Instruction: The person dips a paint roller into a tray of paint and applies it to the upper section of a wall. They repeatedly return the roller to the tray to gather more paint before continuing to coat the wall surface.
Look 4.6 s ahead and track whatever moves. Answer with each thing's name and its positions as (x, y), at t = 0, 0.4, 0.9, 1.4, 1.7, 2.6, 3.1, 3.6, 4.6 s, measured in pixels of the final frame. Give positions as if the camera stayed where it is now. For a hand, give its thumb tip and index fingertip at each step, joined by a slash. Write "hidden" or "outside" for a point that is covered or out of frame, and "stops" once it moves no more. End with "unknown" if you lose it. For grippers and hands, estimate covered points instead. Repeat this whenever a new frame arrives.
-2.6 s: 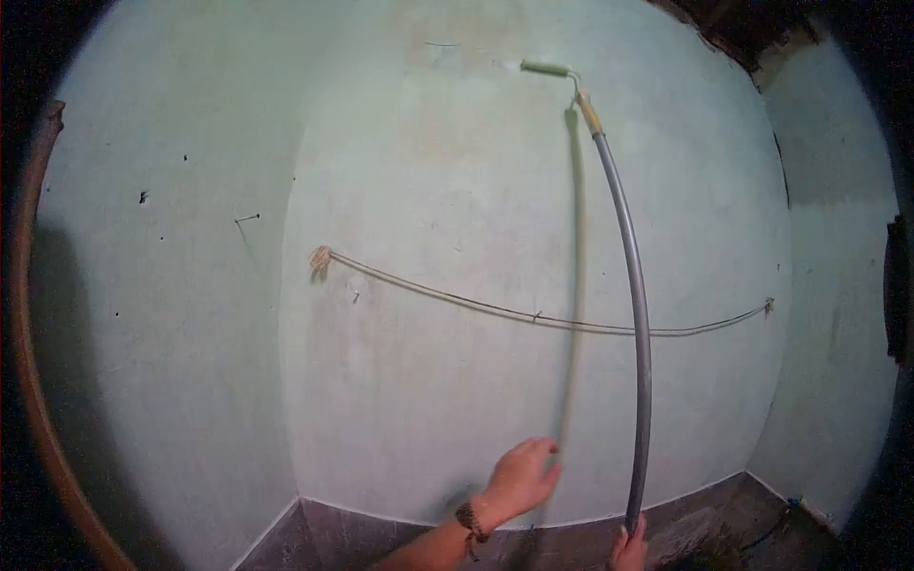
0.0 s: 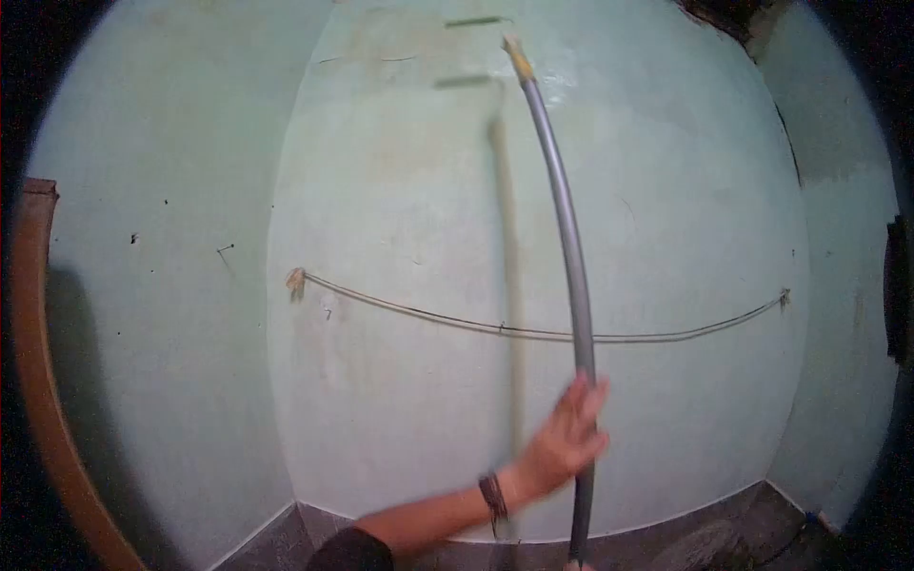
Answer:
paint roller on long gray pole: (573, 264) (514, 212) (507, 209) (499, 281) (467, 211) (413, 383) (394, 444) (352, 546) hidden
left hand: (598, 440)/(596, 433) (523, 302)/(522, 293) (514, 290)/(518, 280) (513, 436)/(515, 424) (473, 298)/(480, 290) unknown
right hand: (576, 559)/outside (510, 463)/(503, 481) (503, 464)/(499, 483) (501, 565)/(496, 561) (476, 474)/(476, 495) unknown

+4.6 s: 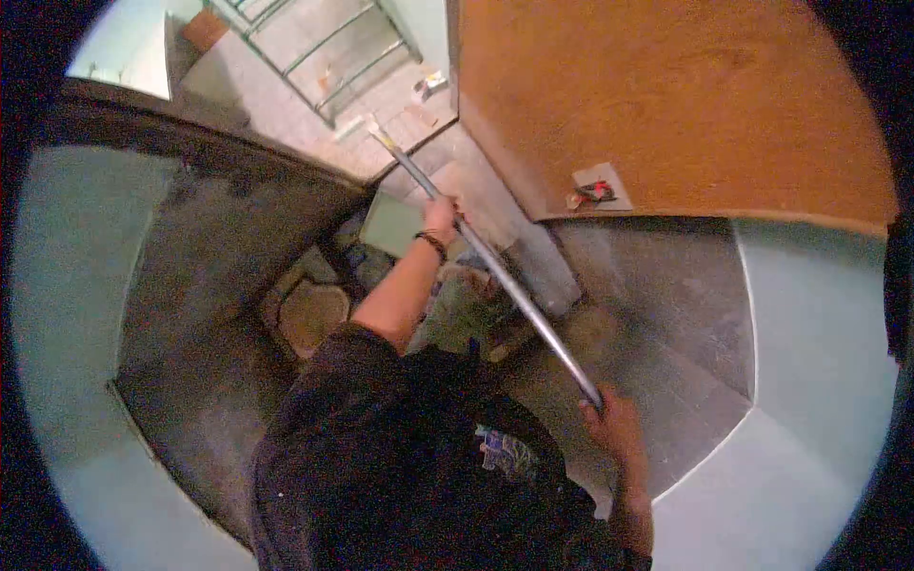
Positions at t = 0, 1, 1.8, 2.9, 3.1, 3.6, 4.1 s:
paint roller on long gray pole: (471, 238) (422, 227) (427, 213) (446, 221) (435, 217) (439, 224) (443, 252)
left hand: (453, 195)/(450, 198) (424, 228)/(427, 229) (429, 215)/(425, 212) (454, 227)/(444, 222) (447, 228)/(438, 220) (448, 236)/(445, 232) (453, 273)/(446, 267)
right hand: (585, 405)/(596, 391) (448, 257)/(449, 247) (444, 252)/(446, 244) (455, 273)/(460, 259) (449, 272)/(454, 262) (450, 270)/(457, 259) (456, 312)/(466, 301)

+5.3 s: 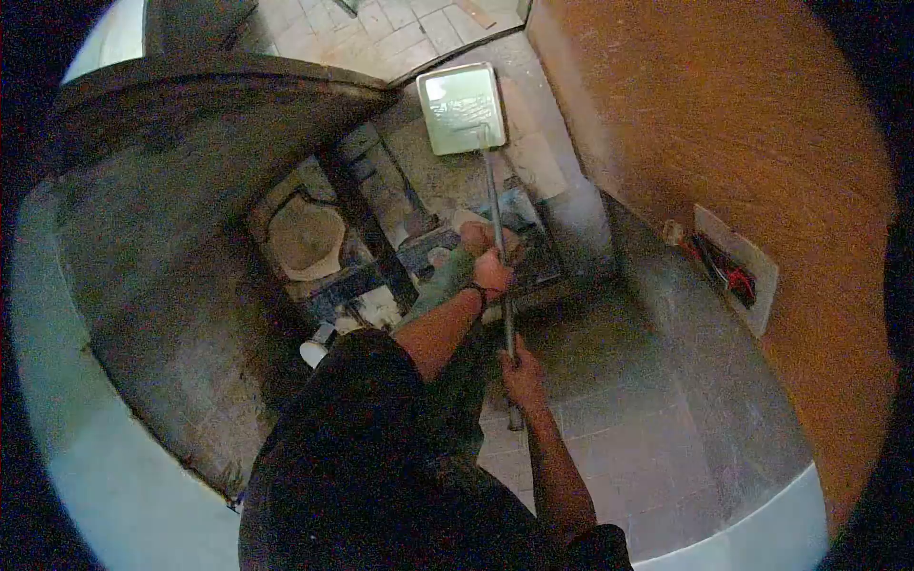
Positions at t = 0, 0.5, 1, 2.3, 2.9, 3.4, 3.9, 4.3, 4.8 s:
paint roller on long gray pole: (500, 246) (503, 258) (505, 206) (503, 268) (538, 329) hidden hidden hidden hidden
left hand: (509, 256)/(498, 250) (512, 268)/(502, 265) (512, 225)/(503, 218) (516, 249)/(516, 254) outside/(507, 566) unknown
right hand: (503, 350)/(516, 329) (506, 363)/(519, 342) (509, 312)/(522, 293) (529, 456)/(542, 427) (579, 469)/(604, 450) outside/(681, 568) outside outside unknown

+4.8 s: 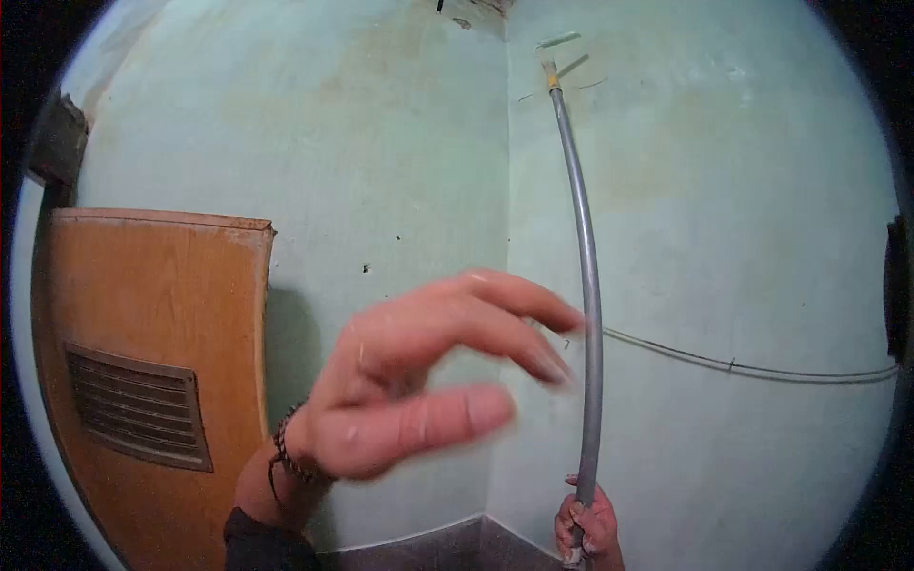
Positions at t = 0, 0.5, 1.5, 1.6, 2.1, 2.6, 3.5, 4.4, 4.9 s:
paint roller on long gray pole: (587, 250) (555, 234) (571, 148) (556, 128) (527, 61) (522, 67) (510, 87) (510, 70) (526, 158)
left hand: (490, 405)/(534, 382) (632, 502)/(616, 522) (288, 306)/(275, 279) (269, 257)/(256, 228) (264, 245)/(258, 221) stops
right hand: (574, 505)/(569, 484) (571, 507)/(575, 481) (594, 318)/(601, 304) (587, 280)/(595, 262) (558, 129)/(578, 119) (546, 126)/(557, 123) (541, 157)/(548, 160) (542, 120)/(552, 123) (555, 294)/(579, 279)

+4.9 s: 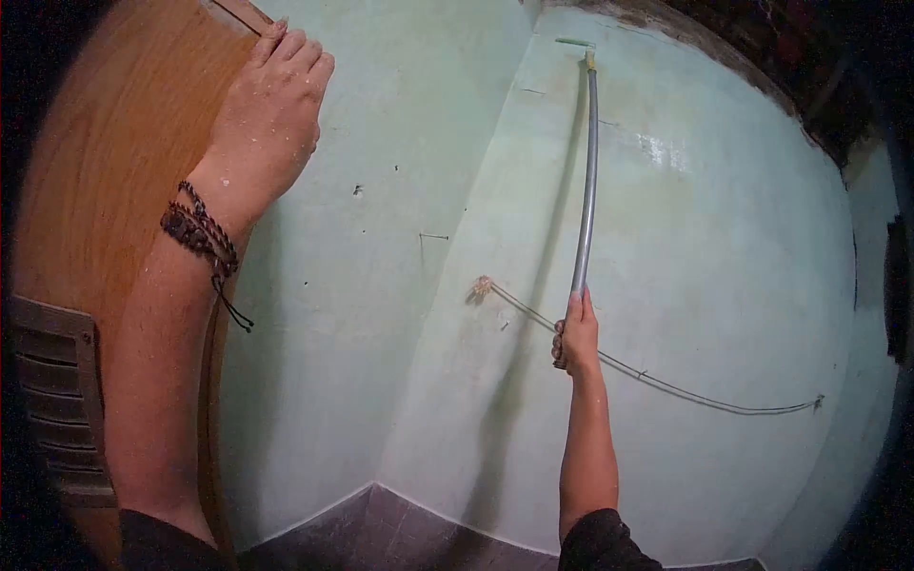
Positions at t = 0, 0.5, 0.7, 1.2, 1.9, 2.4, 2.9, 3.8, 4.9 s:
paint roller on long gray pole: (591, 171) (582, 81) (570, 105) (563, 105) (541, 138) (553, 98) (554, 102) (541, 147) (549, 129)
right hand: (575, 291)/(581, 281) (576, 131)/(568, 142) (556, 177)/(552, 185) (546, 175)/(559, 173) (514, 229)/(531, 219) (538, 161)/(542, 161) (542, 162)/(544, 164) (509, 250)/(526, 240) (518, 219)/(536, 212)

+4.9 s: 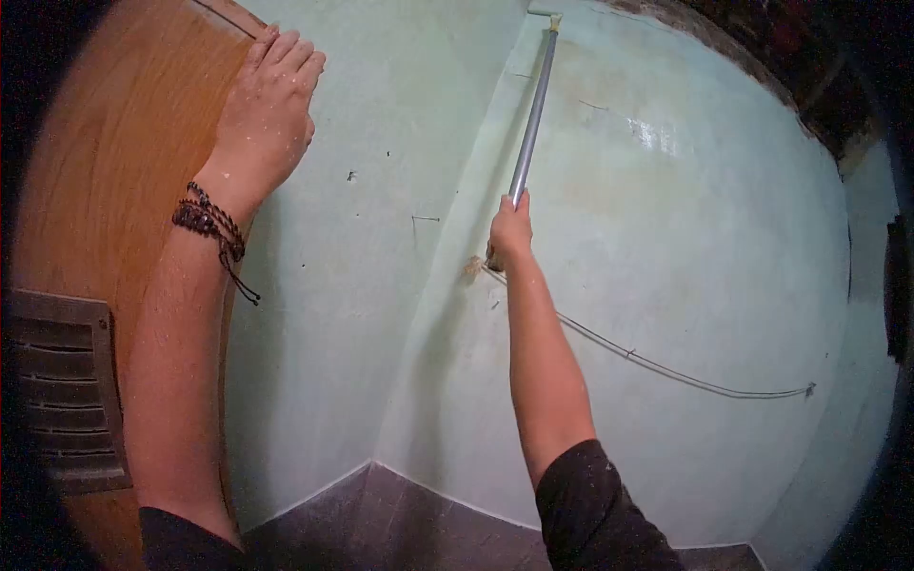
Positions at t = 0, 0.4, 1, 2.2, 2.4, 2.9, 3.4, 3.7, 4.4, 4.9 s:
paint roller on long gray pole: (536, 114) (545, 89) (624, 103) (618, 214) (648, 208) (663, 137) (659, 203) (665, 150) (658, 203) (688, 233)
left hand: (288, 105)/(317, 54) (289, 106)/(318, 54) (285, 106)/(318, 53) (280, 101)/(314, 53) (279, 102)/(316, 51) (275, 102)/(315, 50) (277, 102)/(312, 48) (279, 105)/(315, 51) (277, 106)/(312, 52) (602, 297)/(607, 274)
right hand: (505, 201)/(524, 194) (525, 157)/(522, 157) (618, 160)/(609, 166) (585, 348)/(588, 338) (613, 338)/(624, 323) (655, 208)/(658, 201) (639, 328)/(648, 312) (666, 238)/(668, 231) (640, 325)/(638, 321) (667, 347)/(665, 337)

